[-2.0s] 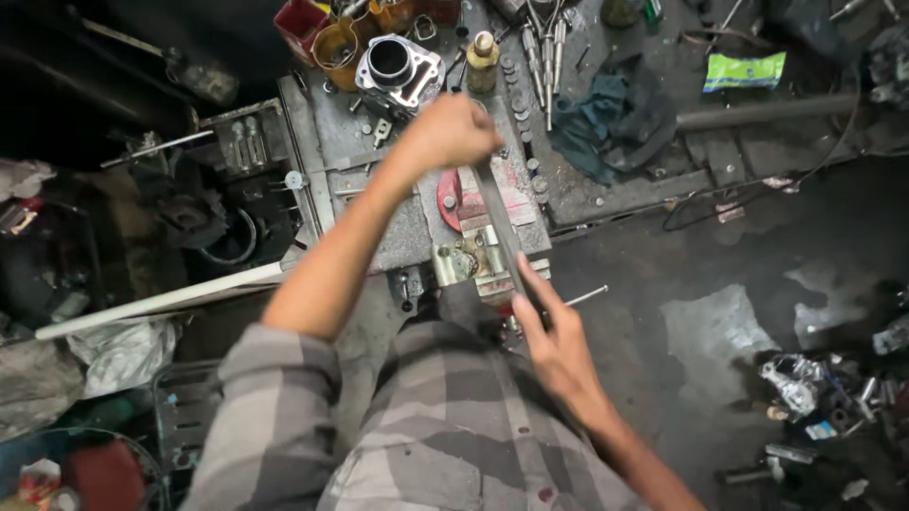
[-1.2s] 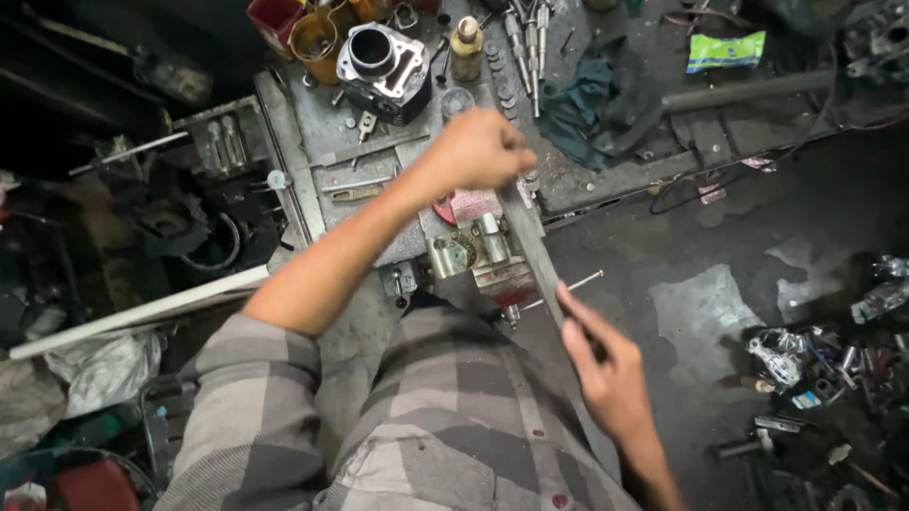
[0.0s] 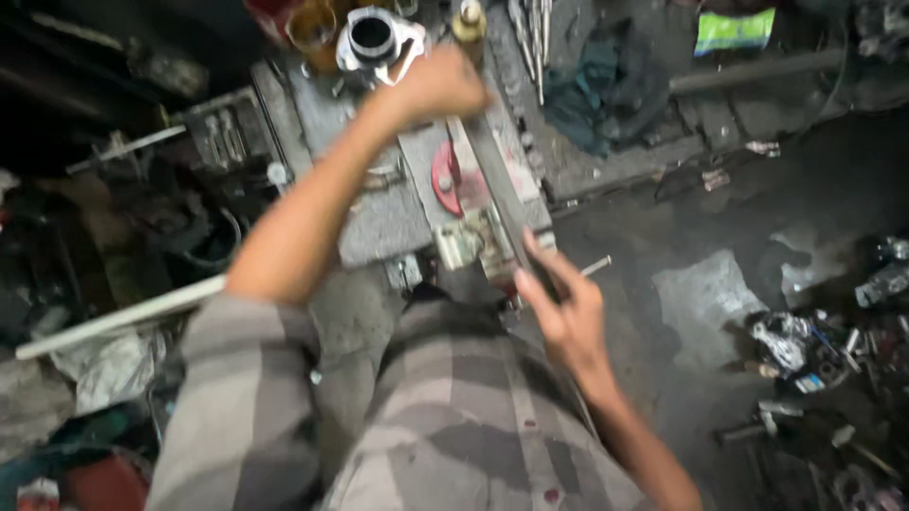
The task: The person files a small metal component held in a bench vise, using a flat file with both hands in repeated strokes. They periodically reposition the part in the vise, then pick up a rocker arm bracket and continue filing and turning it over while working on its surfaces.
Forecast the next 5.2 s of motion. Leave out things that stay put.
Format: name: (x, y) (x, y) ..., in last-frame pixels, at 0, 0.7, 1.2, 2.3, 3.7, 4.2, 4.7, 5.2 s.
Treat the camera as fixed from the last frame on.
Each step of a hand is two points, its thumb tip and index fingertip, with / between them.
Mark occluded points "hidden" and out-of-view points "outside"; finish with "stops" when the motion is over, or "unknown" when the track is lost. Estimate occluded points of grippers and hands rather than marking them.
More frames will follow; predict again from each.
long flat metal file: (503, 192) (536, 202) (538, 219) (546, 263) (555, 255) (542, 276) (535, 292) (525, 289)
left hand: (486, 102)/(467, 99) (513, 107)/(492, 112) (521, 118)/(508, 118) (520, 150)/(507, 144) (553, 146)/(532, 148) (541, 155)/(531, 168) (526, 169)/(505, 189) (510, 172)/(492, 189)
right hand: (524, 282)/(529, 244) (566, 295)/(570, 252) (563, 305)/(569, 260) (566, 333)/(576, 288) (559, 331)/(589, 296) (541, 339)/(564, 304) (544, 345)/(561, 316) (540, 341)/(555, 310)

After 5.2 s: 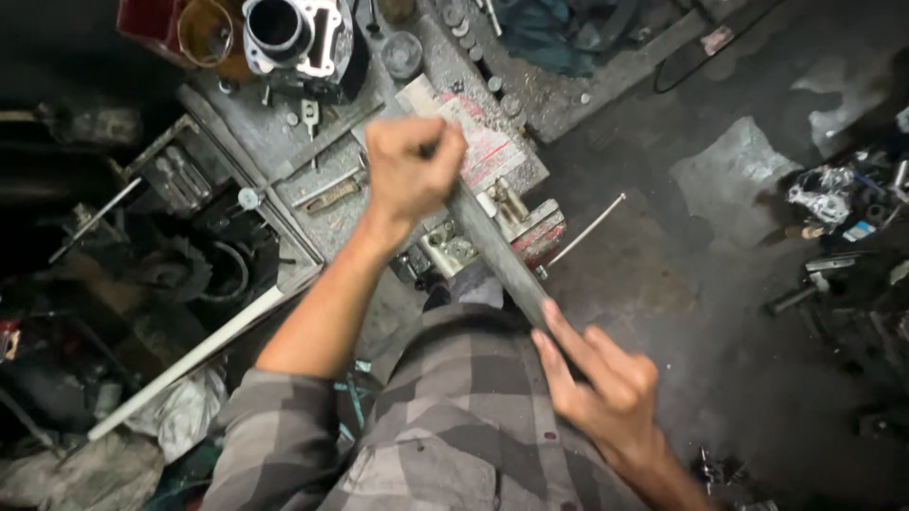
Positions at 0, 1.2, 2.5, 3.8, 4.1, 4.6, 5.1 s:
long flat metal file: (500, 258) (446, 152) (631, 199) (636, 134) (626, 145) (497, 190) (469, 131)
left hand: (447, 121)/(436, 147) outside/(361, 9) (367, 104)/(365, 108) (388, 232)/(386, 209) (387, 224)/(383, 201) (399, 161)/(376, 115) (387, 29)/(405, 15)
right hand: (530, 315)/(536, 280) (500, 235)/(504, 200) (648, 287)/(619, 276) (664, 235)/(682, 254) (675, 215)/(662, 210) (559, 269)/(535, 205) (515, 217)/(506, 164)

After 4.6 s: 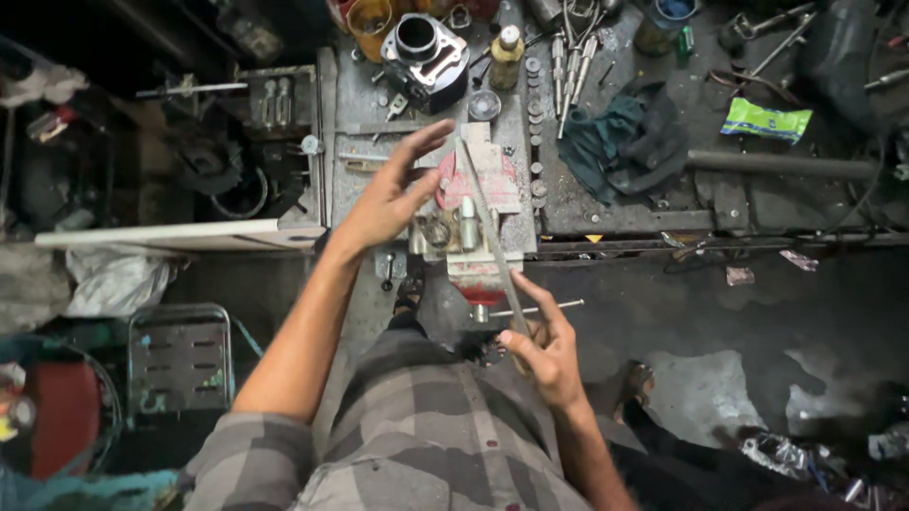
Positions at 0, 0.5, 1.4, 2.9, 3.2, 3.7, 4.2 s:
long flat metal file: (496, 248) (500, 193) (511, 236) (522, 278) (541, 225) (529, 215) (520, 228)
left hand: (437, 176)/(442, 136) (488, 95)/(504, 92) (504, 150)/(517, 155) (544, 178)/(538, 180) (545, 126)/(535, 120) (554, 118)/(546, 120) (551, 126)/(538, 140)
right hand: (505, 338)/(517, 278) (496, 273)/(513, 234) (507, 316)/(523, 280) (499, 342)/(530, 307) (530, 297)/(554, 260) (516, 293)/(548, 255) (503, 303)/(539, 272)

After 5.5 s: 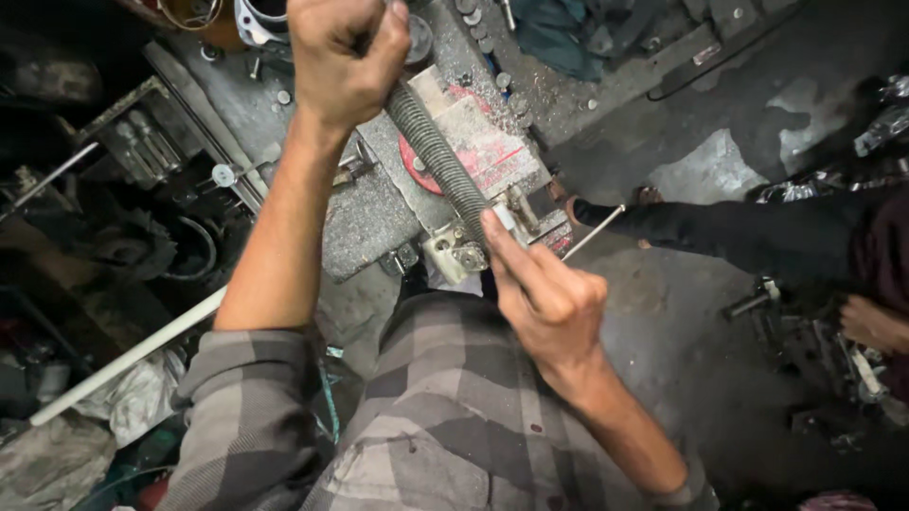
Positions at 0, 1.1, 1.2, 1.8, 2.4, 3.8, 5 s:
long flat metal file: (449, 173) (505, 261) (490, 222) (471, 145) (499, 206) (519, 195) (599, 280)
left hand: (405, 26)/(385, 66) (474, 121)/(450, 153) (458, 92)/(439, 120) outside/(419, 20) (471, 72)/(463, 84) (462, 72)/(433, 64) (493, 262)/(473, 203)
right hand: (516, 276)/(506, 245) (547, 313)/(549, 288) (537, 292)/(540, 271) (524, 240)/(530, 209) (551, 274)/(554, 244) (564, 240)/(544, 213) (578, 362)/(598, 301)

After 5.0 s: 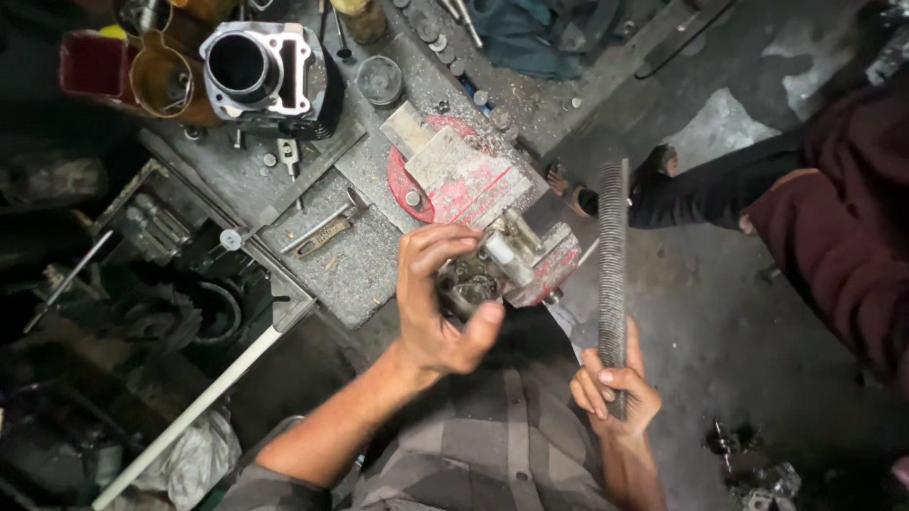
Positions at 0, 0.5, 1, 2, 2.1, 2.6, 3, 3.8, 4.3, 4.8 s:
long flat metal file: (614, 284) (631, 181) (615, 120) (584, 159) (610, 143) (575, 161) (503, 210) (468, 169) (501, 194) (552, 240)
left hand: (495, 300)/(461, 245) (503, 266)/(463, 246) (473, 253)/(452, 267) (460, 248)/(449, 263) (427, 316)/(410, 335) (424, 325)/(400, 331) (475, 298)/(412, 251) (471, 310)/(441, 260) (476, 311)/(443, 256) (478, 310)/(457, 259)
right hand: (609, 374)/(616, 305) (644, 281)/(639, 204) (652, 213)/(633, 142) (651, 242)/(606, 173) (667, 247)/(632, 166) (637, 226)/(601, 179) (572, 272)/(554, 232) (556, 267)/(542, 225) (568, 282)/(556, 239) (587, 298)/(582, 251)

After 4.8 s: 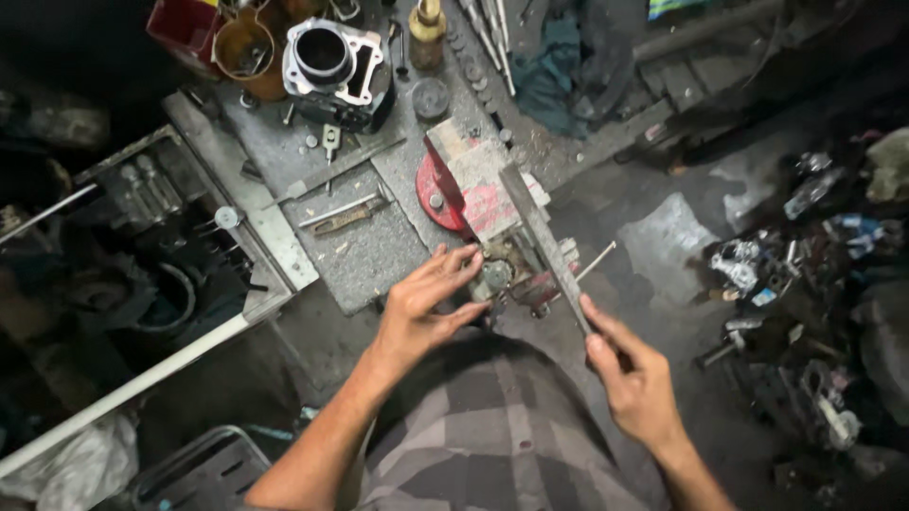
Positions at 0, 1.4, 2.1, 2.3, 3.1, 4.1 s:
long flat metal file: (555, 261) (529, 201) (534, 241) (525, 223) (507, 229) (515, 257)
right hand: (579, 315)/(579, 275) (551, 302)/(561, 258) (550, 316)/(555, 272) (548, 310)/(554, 262) (545, 318)/(545, 275) (548, 323)/(546, 285)

